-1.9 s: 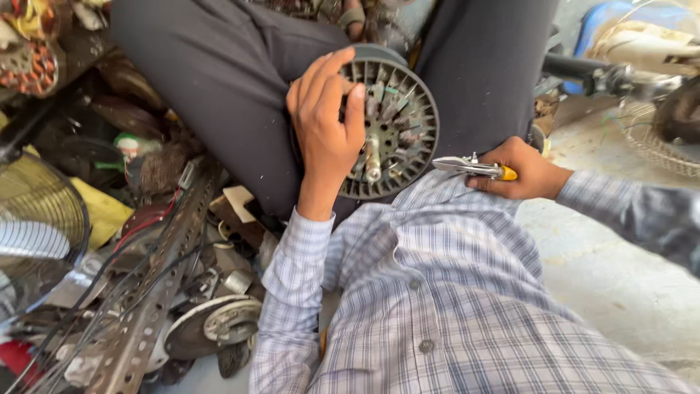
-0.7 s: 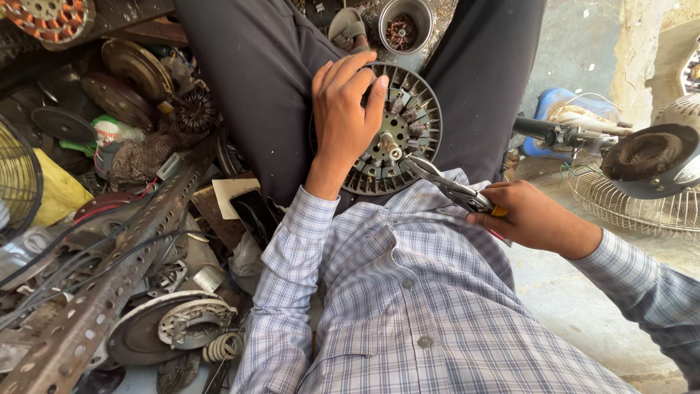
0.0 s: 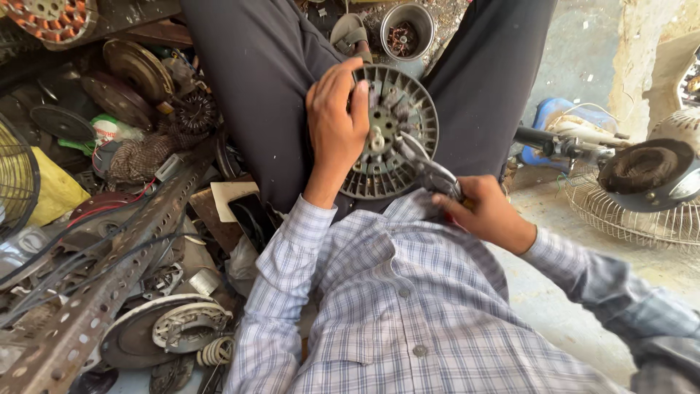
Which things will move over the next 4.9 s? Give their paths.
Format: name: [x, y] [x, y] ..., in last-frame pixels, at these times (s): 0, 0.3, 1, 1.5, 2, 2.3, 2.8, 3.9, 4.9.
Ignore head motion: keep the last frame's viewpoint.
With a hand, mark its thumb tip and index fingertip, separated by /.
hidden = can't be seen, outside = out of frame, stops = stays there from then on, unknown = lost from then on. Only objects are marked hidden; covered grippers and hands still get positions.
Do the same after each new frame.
round fan motor with shaft and ribbed housing: [373, 131] [376, 130] [376, 126] [379, 132] [379, 138] [386, 140] [382, 137] stops
pliers with yellow and red handles: [441, 180] [458, 165] [454, 181] [460, 210] [475, 197] [467, 210] [445, 183] [454, 186] [456, 181]
left hand: [367, 84]/[364, 83] [372, 89]/[367, 84] [374, 83]/[365, 90] [376, 89]/[363, 98] [369, 105]/[360, 105] [399, 97]/[394, 90] [393, 92]/[383, 97] [381, 88]/[377, 90] [389, 96]/[379, 101]
right hand: [438, 208]/[450, 211] [458, 194]/[475, 183] [471, 211]/[462, 206] [449, 213]/[457, 210] [477, 225]/[490, 213] [473, 237]/[494, 229] [449, 203]/[461, 199] [465, 213]/[471, 204] [459, 206]/[469, 199]

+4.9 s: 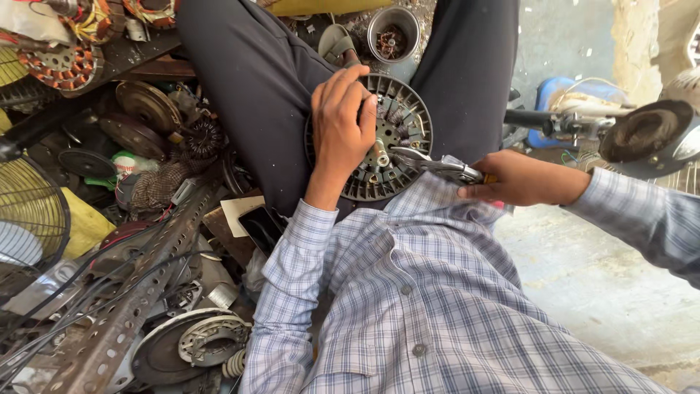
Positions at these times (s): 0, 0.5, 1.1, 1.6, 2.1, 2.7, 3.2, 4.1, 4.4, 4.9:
pliers with yellow and red handles: [455, 172] [455, 181] [477, 191] [446, 180] [445, 177] [462, 171] [465, 177] [450, 189] [447, 192] [456, 184]
left hand: [374, 95]/[365, 102] [372, 93]/[364, 100] [353, 109]/[350, 106] [372, 100]/[364, 104] [361, 97]/[355, 102] [363, 89]/[357, 99] [367, 98]/[362, 105] [370, 106]/[365, 111] [375, 107]/[368, 113] [371, 102]/[365, 105]
right hand: [460, 196]/[471, 189] [444, 201]/[459, 199] [480, 216]/[498, 211] [450, 206]/[475, 205] [447, 202]/[459, 191] [480, 200]/[464, 190] [461, 207]/[483, 201] [448, 216]/[463, 215] [438, 211]/[452, 208] [462, 212]/[478, 197]

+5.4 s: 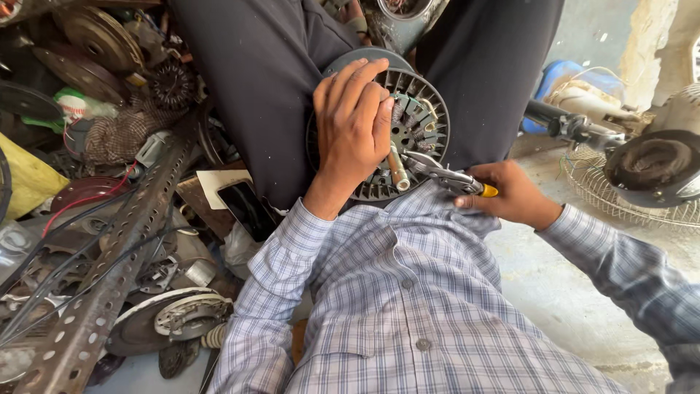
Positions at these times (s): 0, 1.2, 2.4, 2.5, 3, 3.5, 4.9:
round fan motor with shaft and ribbed housing: [381, 134] [377, 138] [378, 138] [377, 137] [388, 147] [382, 146] [381, 148]
pliers with yellow and red handles: [459, 182] [442, 198] [446, 180] [446, 179] [481, 183] [477, 202] [473, 163]
left hand: [388, 100]/[383, 105] [384, 100]/[377, 107] [360, 99]/[371, 99] [357, 99]/[370, 98] [369, 121]/[392, 90] [434, 159]/[404, 71] [413, 89]/[396, 55]
right hand: [458, 213]/[468, 195] [435, 214]/[448, 207] [451, 208]/[454, 199] [446, 208]/[453, 198] [479, 211]/[498, 206] [481, 228]/[498, 219] [500, 188]/[482, 176]

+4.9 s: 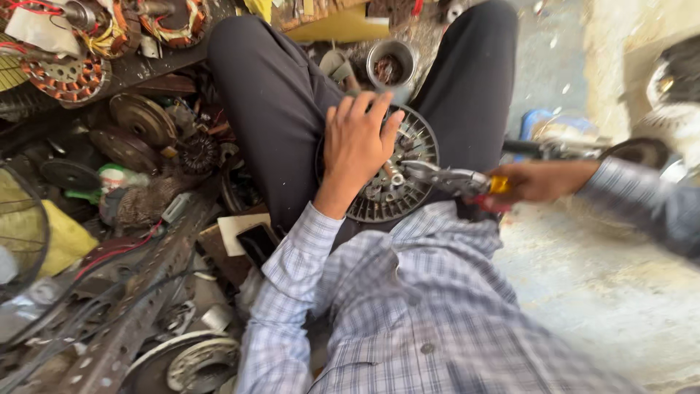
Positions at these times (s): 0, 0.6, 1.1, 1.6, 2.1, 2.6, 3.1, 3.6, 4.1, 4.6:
round fan motor with shaft and ribbed housing: [380, 163] [382, 149] [378, 153] stops
pliers with yellow and red handles: [465, 182] [454, 193] [451, 181] [445, 182] [452, 177] [445, 180] [448, 177] [473, 186] [452, 182] [450, 177]
left hand: [402, 111]/[386, 86] [407, 110]/[389, 88] [400, 106]/[383, 86] [399, 104]/[383, 85] [400, 105]/[382, 85] [400, 103]/[382, 85] [399, 104]/[381, 86] [383, 105]/[375, 89] [376, 111]/[370, 113] [374, 108]/[367, 113]
right hand: [492, 201]/[474, 193] [448, 210]/[473, 212] [454, 203]/[463, 191] [440, 206]/[462, 206] [452, 201]/[456, 195] [449, 205]/[461, 193] [447, 201]/[459, 191] [478, 208]/[485, 201] [460, 205]/[482, 207] [448, 196]/[472, 194]

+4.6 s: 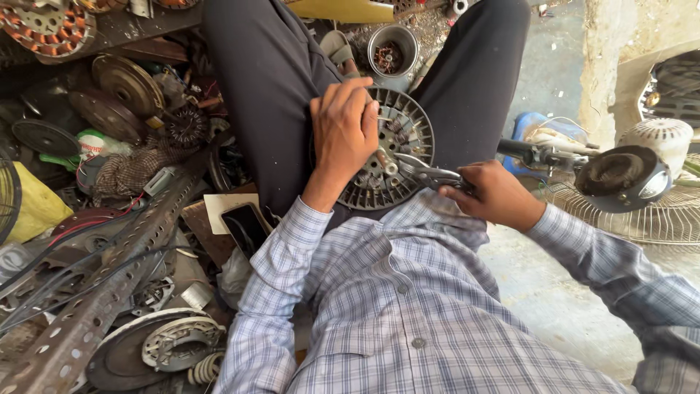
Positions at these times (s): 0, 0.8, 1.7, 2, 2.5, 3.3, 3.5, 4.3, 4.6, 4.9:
round fan motor with shaft and ribbed housing: [374, 149] [375, 143] [372, 155] [372, 144] [376, 128] [373, 148] [376, 143] [379, 149] [378, 154] [370, 153]
pliers with yellow and red handles: [446, 178] [453, 185] [439, 197] [444, 195] [433, 203] [444, 190] [441, 200] [456, 202] [462, 216] [446, 202]
left hand: [376, 102]/[368, 108] [373, 101]/[367, 106] [373, 108]/[364, 113] [372, 106]/[362, 111] [375, 99]/[364, 108] [375, 103]/[367, 108] [378, 101]/[369, 105] [367, 110]/[360, 116] [374, 113]/[367, 114] [381, 117]/[369, 122]
right hand: [443, 198]/[467, 197] [469, 213]/[470, 203] [444, 222]/[458, 214] [456, 223]/[454, 219] [429, 214]/[445, 218] [448, 217]/[442, 218] [441, 225]/[448, 217] [455, 225]/[465, 216] [462, 239]/[482, 239] [447, 225]/[466, 225]

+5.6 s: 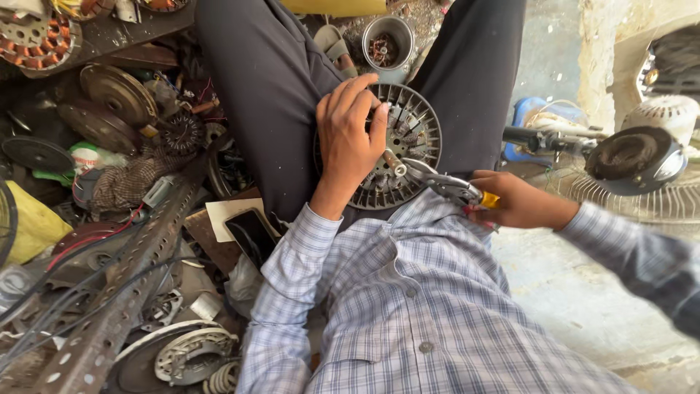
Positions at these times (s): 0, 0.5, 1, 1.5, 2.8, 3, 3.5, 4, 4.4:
round fan motor with shaft and ribbed housing: [380, 147] [375, 140] [380, 127] [379, 140] [374, 138] [378, 137] [385, 131] [377, 120] [373, 120]
pliers with yellow and red handles: [456, 188] [459, 189] [445, 187] [450, 195] [435, 191] [458, 188] outside hidden hidden
left hand: [386, 105]/[374, 111] [379, 101]/[371, 109] [384, 101]/[375, 108] [382, 101]/[372, 108] [369, 101]/[361, 107] [374, 95]/[368, 100] [386, 85]/[380, 88] [370, 78]/[365, 80] [415, 153]/[404, 167]
right hand: [469, 218]/[462, 200] [466, 217]/[464, 206] [440, 208]/[455, 204] [468, 225]/[478, 215] [440, 209]/[451, 198] [462, 209]/[469, 191] outside/[469, 4] outside outside

